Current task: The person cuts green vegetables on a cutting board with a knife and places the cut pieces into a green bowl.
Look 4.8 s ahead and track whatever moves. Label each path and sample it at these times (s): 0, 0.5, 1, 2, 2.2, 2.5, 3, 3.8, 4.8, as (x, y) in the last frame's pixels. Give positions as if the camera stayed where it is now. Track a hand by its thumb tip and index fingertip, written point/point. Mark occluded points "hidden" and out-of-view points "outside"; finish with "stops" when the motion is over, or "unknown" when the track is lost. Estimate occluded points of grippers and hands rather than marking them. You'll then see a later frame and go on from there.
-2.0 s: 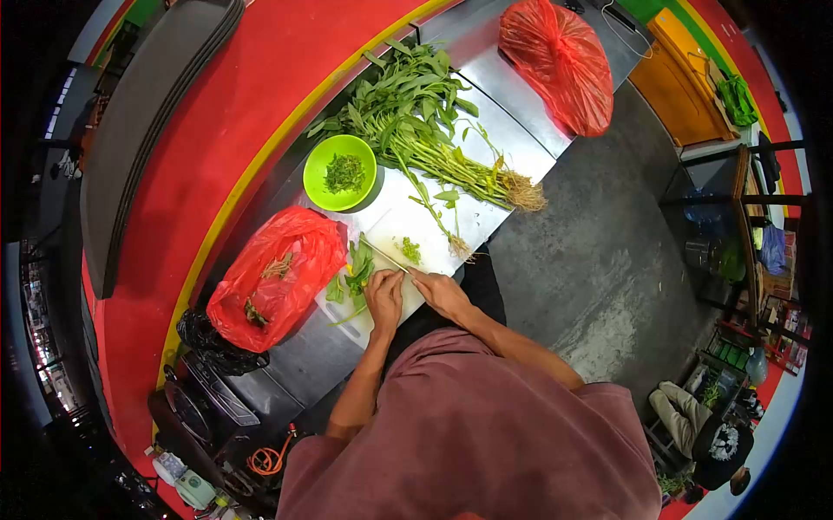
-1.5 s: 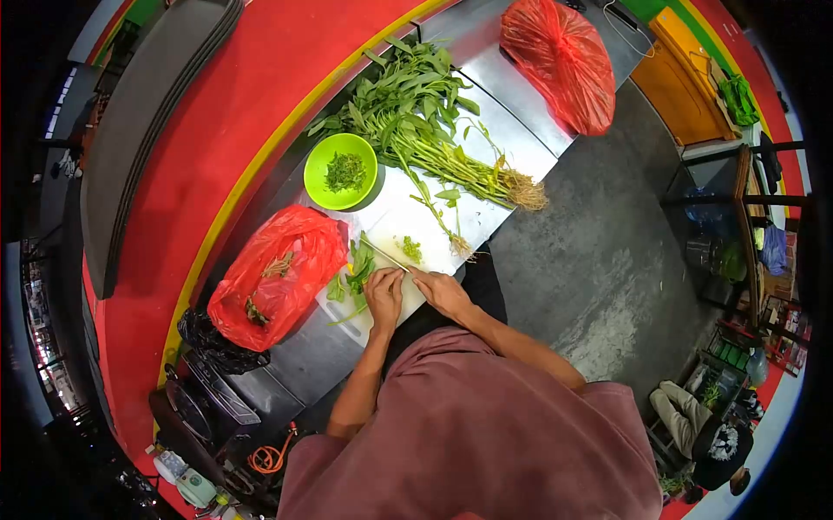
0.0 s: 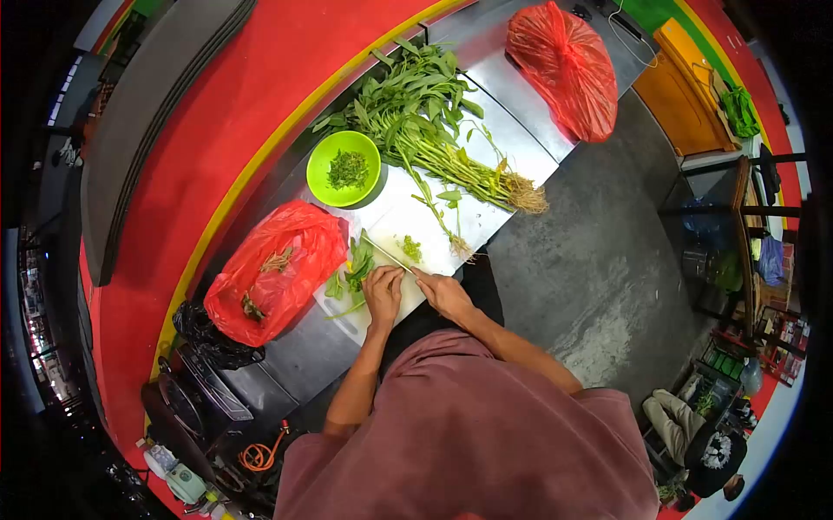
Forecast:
right hand: (419, 280)/(413, 264) (418, 280)/(412, 264) (413, 276)/(409, 261) (432, 290)/(425, 277) (426, 284)/(419, 271) stops

